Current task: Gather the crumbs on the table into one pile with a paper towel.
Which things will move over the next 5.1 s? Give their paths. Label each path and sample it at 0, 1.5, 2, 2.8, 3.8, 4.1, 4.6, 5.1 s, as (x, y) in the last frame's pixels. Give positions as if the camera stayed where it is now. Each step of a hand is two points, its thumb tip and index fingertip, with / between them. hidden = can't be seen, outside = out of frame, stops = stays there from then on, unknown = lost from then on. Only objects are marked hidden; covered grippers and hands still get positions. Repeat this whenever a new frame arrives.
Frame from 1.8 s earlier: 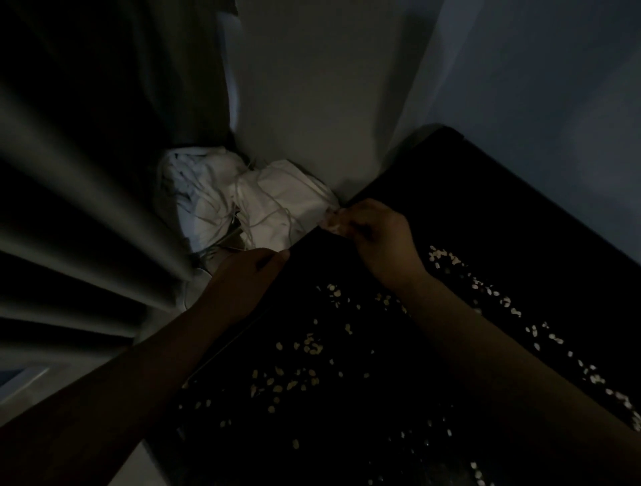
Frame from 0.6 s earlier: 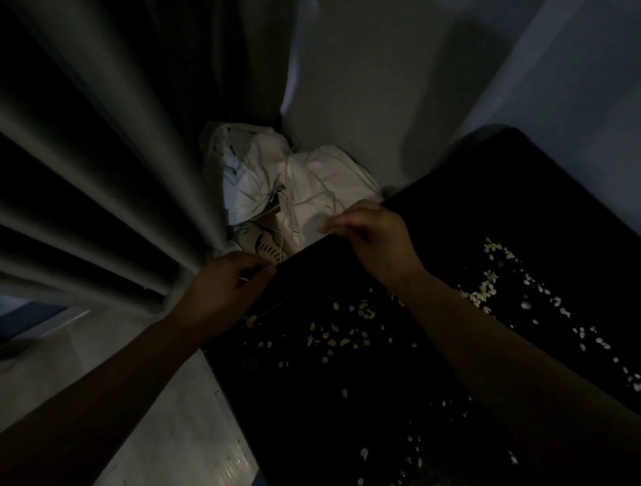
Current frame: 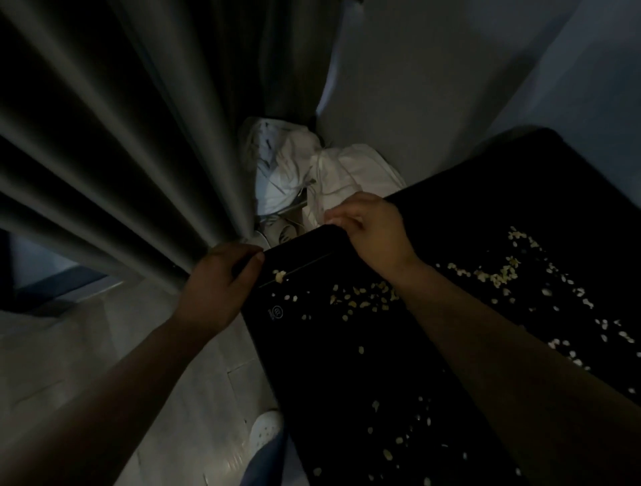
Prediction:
small folded paper towel: (329, 219) (238, 246) (344, 283) (349, 251) (323, 339) (326, 323) (370, 254) (326, 281)
yellow oat-like crumbs: (486, 296) (486, 296) (489, 328) (499, 332) (476, 394) (476, 394) (468, 371) (477, 377)
left hand: (261, 254)/(268, 256) (150, 305)/(162, 286) (192, 287)/(204, 269) (272, 250)/(289, 244) (259, 282)/(290, 259) (259, 264)/(288, 252) (237, 223)/(264, 219) (277, 246)/(302, 238)
right hand: (334, 219)/(326, 219) (239, 253)/(236, 242) (356, 264)/(358, 264) (345, 256)/(350, 247) (306, 354)/(325, 342) (314, 337)/(335, 324) (361, 254)/(372, 249) (315, 290)/(330, 281)

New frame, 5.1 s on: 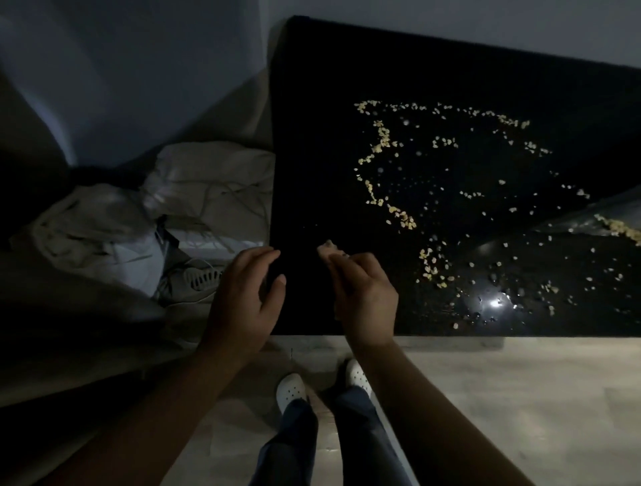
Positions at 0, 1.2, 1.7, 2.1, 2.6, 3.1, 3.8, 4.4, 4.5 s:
small folded paper towel: (329, 253) (374, 198) (384, 240) (289, 224) (400, 199) (385, 179) (398, 150) (391, 136) (406, 134)
yellow oat-like crumbs: (456, 195) (455, 180) (445, 190) (445, 190) (443, 178) (451, 167) (458, 153) (454, 154) (460, 150)
left hand: (283, 274)/(279, 252) (286, 243)/(280, 229) (283, 245)/(282, 225) (253, 233)/(255, 216) (265, 207)/(267, 188) (287, 187)/(287, 168) (290, 168)/(288, 148) (293, 162)/(290, 142) (303, 160)/(292, 142)
right hand: (331, 265)/(330, 249) (380, 208)/(377, 195) (384, 254)/(384, 237) (288, 235)/(288, 222) (397, 207)/(399, 194) (387, 186)/(386, 178) (396, 155)/(395, 149) (386, 139)/(387, 134) (406, 134)/(406, 131)

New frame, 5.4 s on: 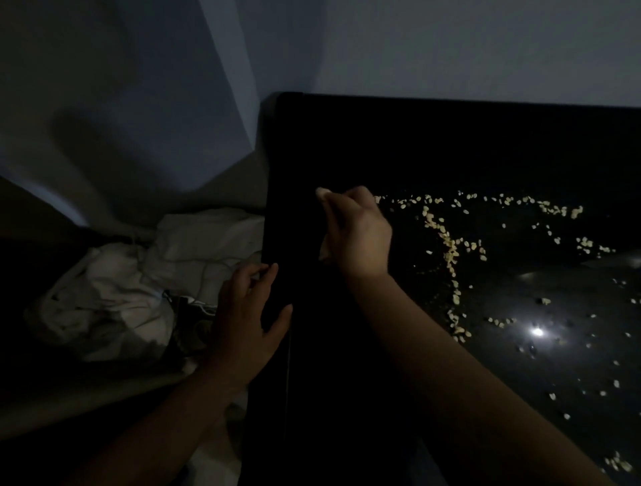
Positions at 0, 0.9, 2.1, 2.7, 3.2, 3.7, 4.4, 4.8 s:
small folded paper towel: (324, 198) (396, 261) (398, 328) (385, 434) (416, 468) (548, 464) (594, 435) (451, 403)
yellow oat-like crumbs: (481, 261) (532, 295) (548, 326) (566, 341) (566, 341) (580, 348) (590, 329) (580, 328)
left hand: (290, 303)/(276, 267) (290, 304)/(277, 269) (288, 307)/(277, 265) (329, 423)/(330, 371) (334, 422)/(335, 375) (373, 433)/(380, 387) (394, 431)/(381, 372) (390, 433)/(381, 370)
right hand: (325, 199)/(325, 195) (397, 257)/(398, 245) (402, 342)/(400, 324) (387, 453)/(390, 429) outside/(421, 459) (555, 485)/(553, 461) (608, 449)/(597, 427) (454, 413)/(450, 394)

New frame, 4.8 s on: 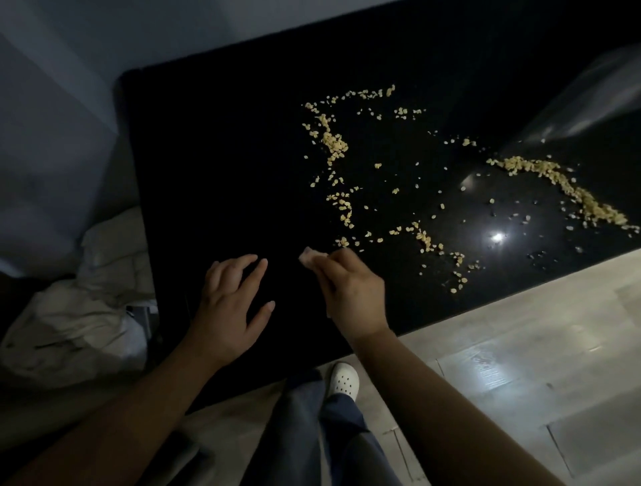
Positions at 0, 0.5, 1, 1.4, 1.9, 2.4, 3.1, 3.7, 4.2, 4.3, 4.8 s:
small folded paper towel: (311, 261) (292, 242) (350, 201) (326, 188) (276, 176) (364, 134) (333, 136) (210, 188) (313, 122) (273, 134) (367, 112)
yellow oat-like crumbs: (421, 180) (421, 180) (408, 165) (408, 160) (405, 146) (387, 120) (391, 136) (381, 140) (384, 127) (390, 135) (406, 102)
left hand: (272, 300)/(263, 263) (262, 260)/(258, 239) (264, 234)/(258, 211) (265, 235)/(260, 212) (265, 234)/(259, 211) (263, 222)/(256, 205) (229, 193)/(223, 179) (174, 212)/(161, 199) (232, 176)/(224, 162) (236, 173)/(228, 160) (243, 169)/(231, 157)
right hand: (314, 267)/(310, 255) (298, 249)/(296, 237) (351, 210)/(353, 200) (326, 198)/(324, 184) (280, 180)/(277, 171) (364, 141)/(367, 137) (332, 138)/(334, 135) (209, 193)/(204, 183) (312, 125)/(313, 125) (276, 136)/(276, 132) (368, 114)/(370, 112)

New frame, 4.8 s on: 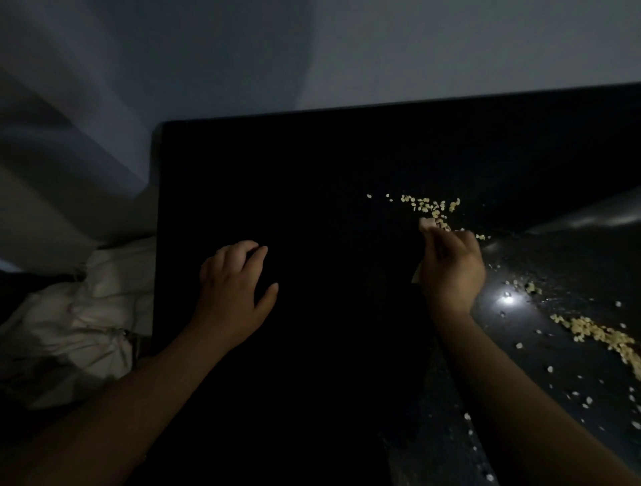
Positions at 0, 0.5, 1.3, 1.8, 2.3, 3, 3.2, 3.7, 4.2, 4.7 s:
small folded paper towel: (425, 228) (342, 184) (452, 218) (454, 173) (473, 239) (481, 272) (454, 226) (441, 290) (390, 250) (474, 271)
yellow oat-like crumbs: (481, 256) (461, 258) (529, 336) (505, 289) (514, 291) (494, 313) (492, 318) (491, 341) (540, 335) (566, 339)
left hand: (277, 280)/(265, 248) (281, 278)/(269, 247) (308, 271)/(294, 242) (372, 252)/(344, 229) (382, 258)/(348, 239) (383, 268)/(351, 241) (378, 293)/(351, 262) (367, 327)/(338, 289) (346, 349)/(322, 307) (344, 346)/(320, 308)
right hand: (426, 233)/(428, 227) (344, 181)/(343, 181) (459, 209)/(456, 206) (453, 163)/(443, 162) (480, 234)/(474, 236) (491, 272)/(480, 269) (469, 223)/(460, 223) (446, 289)/(435, 285) (393, 219)/(387, 222) (480, 236)/(474, 240)

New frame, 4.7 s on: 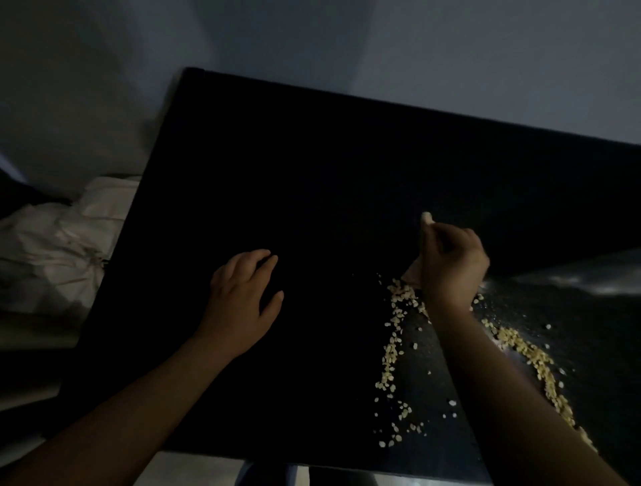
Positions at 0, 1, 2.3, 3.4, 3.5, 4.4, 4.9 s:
small folded paper towel: (419, 256) (330, 351) (425, 408) (370, 371) (408, 376) (349, 394) (429, 385)
yellow oat-like crumbs: (481, 331) (475, 357) (491, 367) (490, 360) (493, 361) (505, 373) (519, 379)
left hand: (282, 288)/(274, 257) (253, 327)/(252, 294) (278, 407)/(262, 359) (321, 353)/(318, 318) (331, 355)/(328, 319) (304, 351)/(298, 320) (333, 356)/(328, 325)
right hand: (429, 223)/(427, 229) (332, 329)/(331, 317) (433, 387)/(434, 377) (373, 379)/(376, 365) (412, 387)/(415, 373) (351, 404)/(351, 385) (432, 377)/(432, 365)

